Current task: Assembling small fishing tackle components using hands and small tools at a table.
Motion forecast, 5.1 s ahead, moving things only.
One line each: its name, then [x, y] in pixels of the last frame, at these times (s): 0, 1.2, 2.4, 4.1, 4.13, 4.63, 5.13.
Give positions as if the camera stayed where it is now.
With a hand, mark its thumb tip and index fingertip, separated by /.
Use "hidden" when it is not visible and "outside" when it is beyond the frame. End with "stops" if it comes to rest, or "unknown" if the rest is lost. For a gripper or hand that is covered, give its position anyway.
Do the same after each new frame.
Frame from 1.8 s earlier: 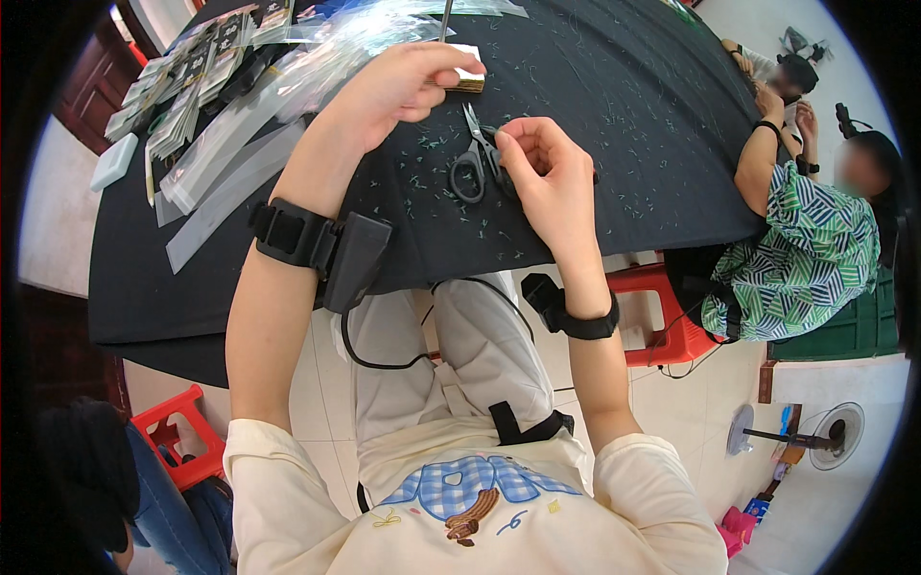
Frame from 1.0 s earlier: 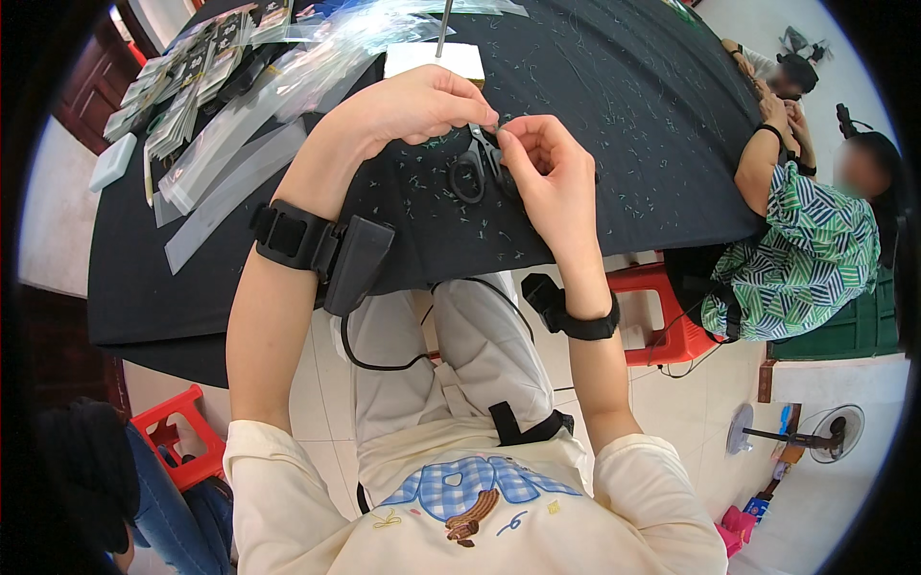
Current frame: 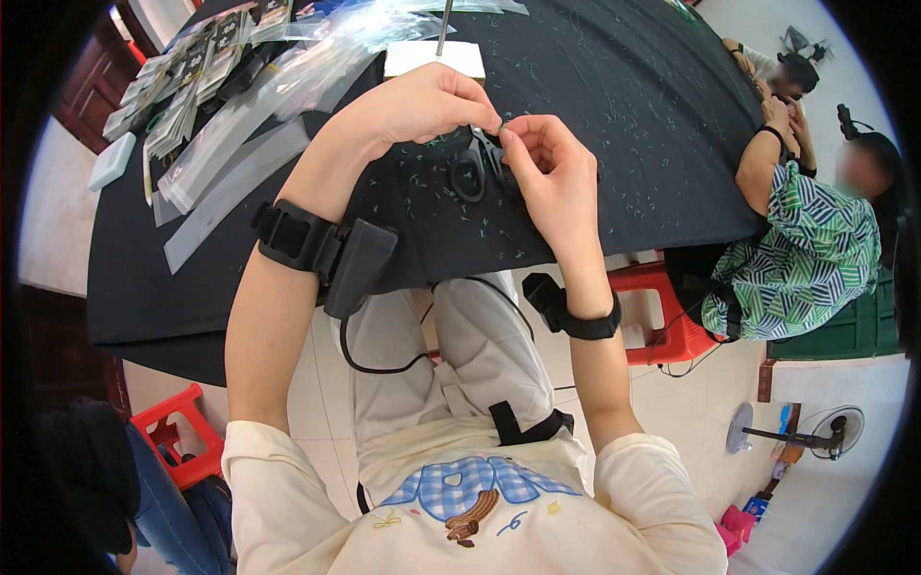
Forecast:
left hand: [494, 120]/[490, 129] [489, 122]/[490, 132] [492, 129]/[490, 140] [497, 139]/[486, 147] [497, 139]/[486, 147] [496, 133]/[490, 142] [502, 121]/[495, 132]

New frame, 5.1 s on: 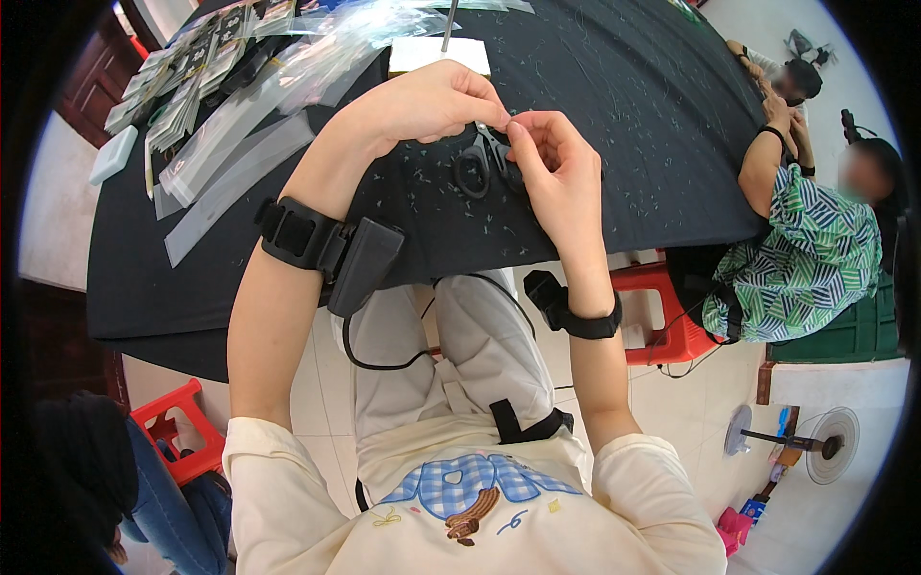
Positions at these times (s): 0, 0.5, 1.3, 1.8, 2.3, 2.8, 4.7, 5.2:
left hand: [507, 118]/[499, 129] [503, 104]/[497, 117] outside/[424, 1] [504, 115]/[503, 122] [504, 117]/[500, 125] [496, 122]/[498, 131] stops

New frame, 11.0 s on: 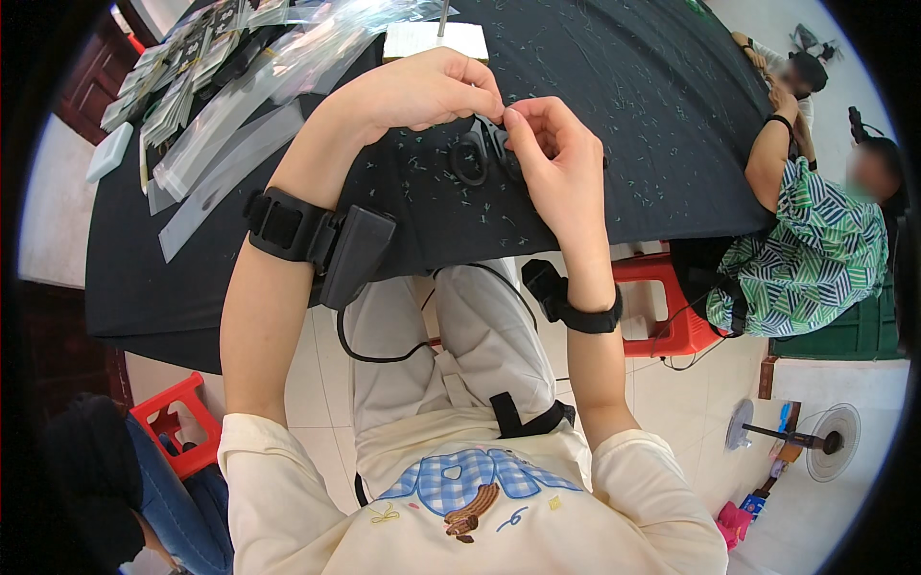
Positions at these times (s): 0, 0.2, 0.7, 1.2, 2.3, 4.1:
left hand: [501, 108]/[495, 119] [501, 108]/[493, 118] [497, 109]/[489, 120] [493, 114]/[486, 126] [489, 116]/[483, 127] [488, 124]/[481, 132]

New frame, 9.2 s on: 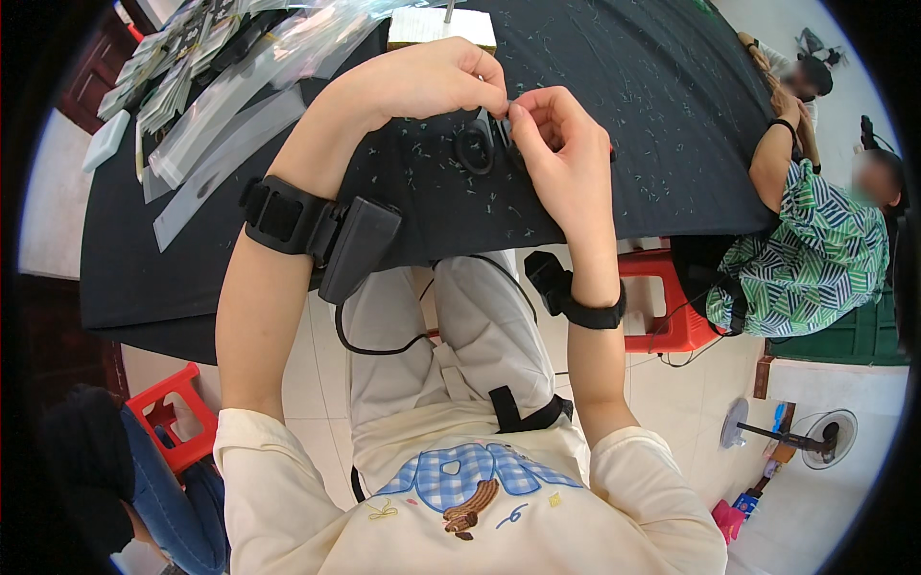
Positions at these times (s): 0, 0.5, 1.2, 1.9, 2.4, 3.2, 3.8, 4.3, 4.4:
left hand: [500, 105]/[491, 116] [503, 105]/[493, 115] [502, 104]/[491, 115] [502, 112]/[490, 123] [503, 109]/[495, 119] [506, 105]/[496, 114] [500, 100]/[493, 108] [517, 93]/[509, 101] [518, 91]/[510, 99]

